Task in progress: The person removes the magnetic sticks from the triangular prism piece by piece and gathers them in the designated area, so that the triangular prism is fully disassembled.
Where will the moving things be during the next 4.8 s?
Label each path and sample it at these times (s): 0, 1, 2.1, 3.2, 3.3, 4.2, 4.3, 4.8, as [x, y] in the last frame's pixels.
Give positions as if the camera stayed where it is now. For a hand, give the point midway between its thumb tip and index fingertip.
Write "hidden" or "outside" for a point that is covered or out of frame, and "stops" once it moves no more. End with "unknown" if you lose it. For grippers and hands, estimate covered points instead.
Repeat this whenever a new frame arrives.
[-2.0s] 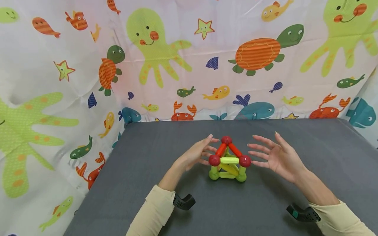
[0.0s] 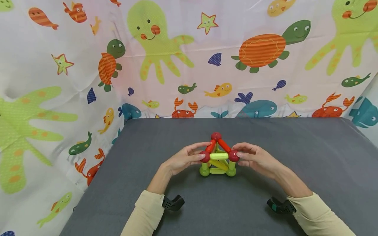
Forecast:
red magnetic ball: [234, 155] [237, 156] [238, 155] [240, 154] [240, 154] [244, 154] stops
red magnetic stick: [224, 146] [228, 145] [228, 145] [230, 144] stops
right hand: [236, 151] [237, 155] [238, 153] [240, 150] [241, 150] [244, 150] stops

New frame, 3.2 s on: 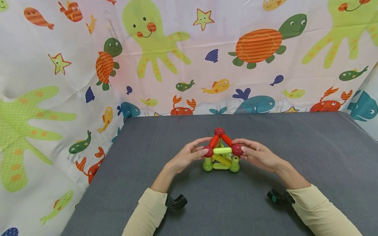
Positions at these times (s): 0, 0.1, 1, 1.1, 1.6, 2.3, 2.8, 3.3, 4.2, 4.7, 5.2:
red magnetic ball: [237, 149] [238, 149] [241, 150] [241, 150] [242, 151] [252, 145] [252, 132] [249, 131] [244, 125] [241, 123] [239, 124]
right hand: [238, 145] [238, 146] [242, 145] [241, 146] [242, 145] [252, 139] [254, 128] [251, 127] [245, 121] [242, 120] [240, 120]

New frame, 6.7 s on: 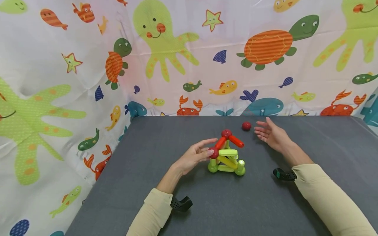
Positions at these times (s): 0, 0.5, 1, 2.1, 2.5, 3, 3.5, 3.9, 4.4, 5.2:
red magnetic stick: [236, 141] [236, 141] [236, 141] [235, 142] [236, 143] [237, 144] [242, 143] [246, 142] [257, 134] [255, 135]
right hand: [261, 119] [255, 126] [242, 134] [233, 137] [234, 138] [235, 139] [241, 138] [248, 137] [261, 129] [260, 130]

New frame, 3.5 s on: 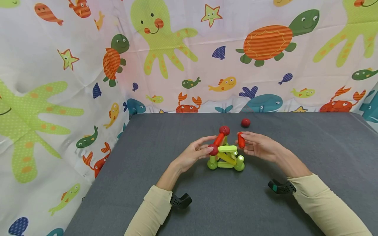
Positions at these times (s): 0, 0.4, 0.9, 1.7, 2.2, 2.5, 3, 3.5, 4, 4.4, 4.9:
red magnetic stick: [241, 140] [245, 139] [256, 131] stops
right hand: [240, 135] [247, 134] [260, 126] [259, 127] [260, 128] [262, 128] [268, 127] [268, 127] [261, 130] [256, 131] [248, 132]

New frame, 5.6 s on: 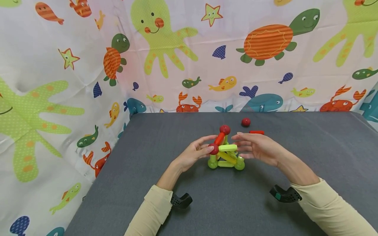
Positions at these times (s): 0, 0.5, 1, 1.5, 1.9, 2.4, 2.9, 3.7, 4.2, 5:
lime green magnetic stick: [228, 148] [228, 148] [227, 148] [226, 146] [226, 146] [226, 145] [234, 139] [256, 130] [261, 133] [258, 135]
right hand: [236, 137] [231, 140] [228, 144] [229, 142] [230, 140] [230, 139] [240, 132] [263, 125] [266, 128] [263, 130]

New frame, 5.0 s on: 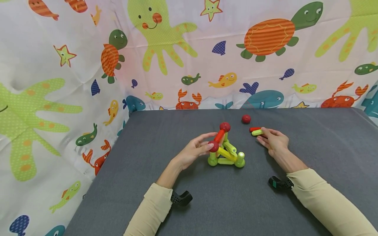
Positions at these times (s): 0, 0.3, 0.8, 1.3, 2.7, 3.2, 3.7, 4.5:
right hand: [264, 128] [264, 128] [268, 131] [268, 131] [265, 129] [258, 132] [252, 136] [248, 140]

